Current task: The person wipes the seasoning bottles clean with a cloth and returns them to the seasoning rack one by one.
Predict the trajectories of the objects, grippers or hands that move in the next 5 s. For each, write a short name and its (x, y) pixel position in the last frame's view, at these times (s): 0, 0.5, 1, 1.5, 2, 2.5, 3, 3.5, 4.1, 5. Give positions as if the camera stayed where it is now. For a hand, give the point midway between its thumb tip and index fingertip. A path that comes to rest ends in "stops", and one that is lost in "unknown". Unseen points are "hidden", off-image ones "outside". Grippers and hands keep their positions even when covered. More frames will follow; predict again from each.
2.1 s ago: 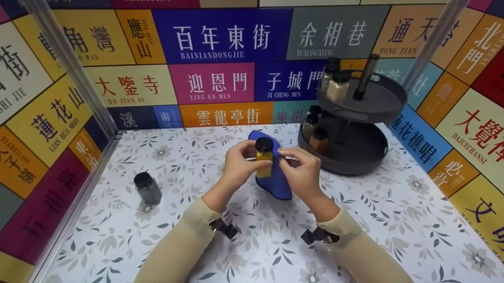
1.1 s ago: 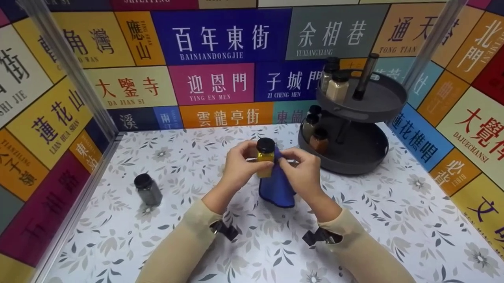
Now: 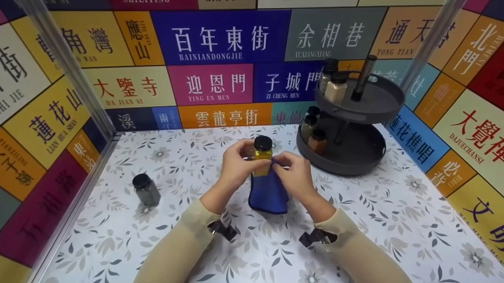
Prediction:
yellow seasoning bottle with black cap: (262, 156) (265, 159) (262, 158) (258, 153) (264, 159) (255, 151) (259, 153) (270, 164) stops
blue cleaning cloth: (269, 188) (278, 173) (272, 183) (266, 187) (277, 168) (262, 187) (270, 192) (283, 178) (276, 182) (279, 182)
left hand: (270, 148) (273, 152) (270, 149) (266, 145) (272, 149) (262, 142) (265, 144) (278, 155) (271, 151) (274, 154)
right hand: (277, 158) (285, 150) (277, 156) (274, 158) (283, 152) (274, 168) (277, 164) (289, 148) (282, 155) (285, 151)

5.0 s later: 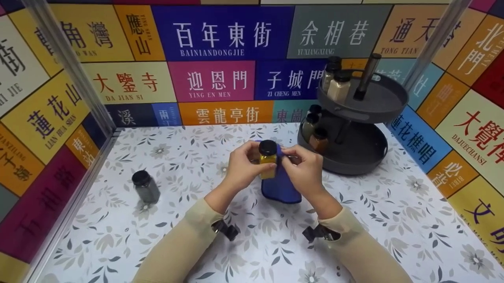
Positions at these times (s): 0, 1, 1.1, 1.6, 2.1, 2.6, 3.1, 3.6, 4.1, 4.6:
yellow seasoning bottle with black cap: (268, 160) (256, 170) (257, 170) (263, 172) (270, 158) (267, 156) (262, 151) (269, 159) (266, 156) (272, 162)
blue cleaning cloth: (280, 181) (295, 164) (294, 164) (291, 166) (285, 173) (279, 177) (271, 193) (283, 171) (276, 190) (285, 185)
left hand: (275, 153) (264, 165) (263, 166) (266, 167) (275, 153) (273, 150) (268, 146) (276, 153) (271, 150) (278, 156)
right hand: (286, 150) (311, 135) (309, 135) (305, 137) (293, 143) (285, 150) (281, 162) (291, 147) (285, 161) (289, 151)

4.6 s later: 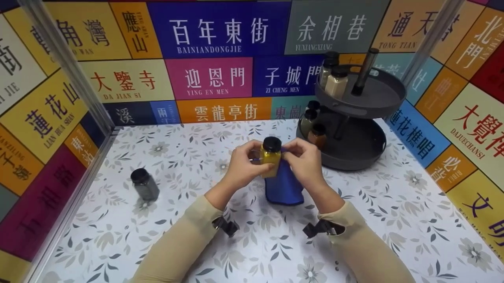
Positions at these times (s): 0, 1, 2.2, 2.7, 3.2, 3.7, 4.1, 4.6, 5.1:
yellow seasoning bottle with black cap: (270, 158) (263, 152) (264, 155) (265, 152) (271, 157) (266, 154) (263, 150) (265, 155) (251, 163)
blue cleaning cloth: (283, 181) (271, 187) (276, 181) (268, 193) (285, 162) (275, 180) (268, 191) (277, 173) (294, 156)
left hand: (276, 152) (269, 146) (271, 149) (271, 146) (277, 152) (273, 148) (270, 144) (271, 151) (253, 159)
right hand: (287, 147) (280, 156) (285, 151) (280, 162) (291, 142) (283, 150) (280, 158) (287, 145) (310, 131)

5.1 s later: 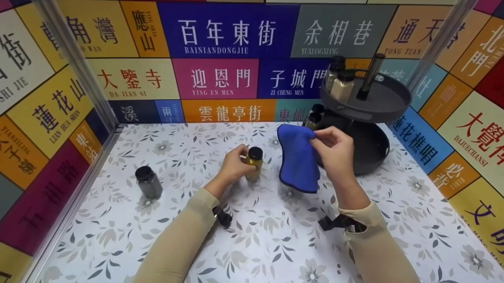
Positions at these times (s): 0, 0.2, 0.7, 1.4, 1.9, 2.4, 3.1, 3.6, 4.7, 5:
yellow seasoning bottle with black cap: (254, 164) (252, 164) (254, 166) (270, 154) (272, 158) (268, 153) (267, 149) (273, 157) (271, 155) (275, 159)
blue cleaning cloth: (298, 158) (296, 159) (294, 162) (289, 169) (285, 172) (278, 179) (276, 190) (287, 167) (284, 184) (289, 167)
left hand: (257, 160) (256, 161) (258, 162) (277, 150) (280, 150) (276, 145) (274, 143) (280, 150) (277, 148) (281, 152)
right hand: (316, 134) (316, 133) (311, 136) (299, 141) (290, 146) (286, 152) (284, 157) (295, 143) (290, 152) (298, 144)

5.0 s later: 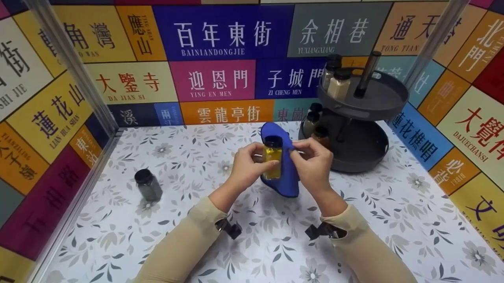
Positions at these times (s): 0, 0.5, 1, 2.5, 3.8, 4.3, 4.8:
yellow seasoning bottle with black cap: (272, 159) (263, 149) (266, 151) (267, 152) (262, 148) (271, 160) (252, 163)
blue cleaning cloth: (287, 167) (269, 186) (280, 183) (278, 187) (270, 191) (287, 173) (288, 161)
left hand: (279, 152) (269, 142) (272, 145) (274, 146) (269, 141) (278, 155) (255, 159)
right hand: (295, 144) (281, 158) (285, 153) (285, 154) (281, 161) (292, 146) (302, 138)

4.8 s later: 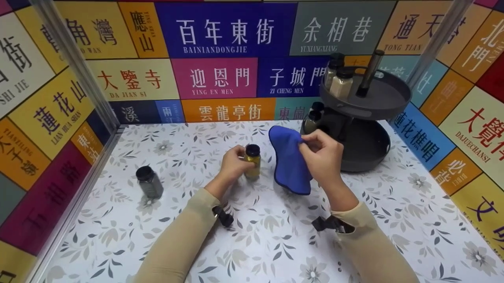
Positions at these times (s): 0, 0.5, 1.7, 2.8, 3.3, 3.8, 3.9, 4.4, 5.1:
yellow seasoning bottle with black cap: (253, 161) (253, 163) (272, 156) (276, 158) (266, 148) (275, 157) (277, 158) (267, 149) (273, 156)
blue cleaning cloth: (290, 160) (288, 162) (285, 168) (289, 171) (280, 191) (290, 177) (291, 171) (277, 188) (288, 179)
left hand: (256, 157) (260, 159) (279, 151) (283, 153) (273, 142) (281, 151) (283, 152) (274, 142) (280, 151)
right hand: (304, 137) (304, 138) (290, 147) (294, 144) (285, 160) (293, 145) (295, 142) (285, 156) (291, 144)

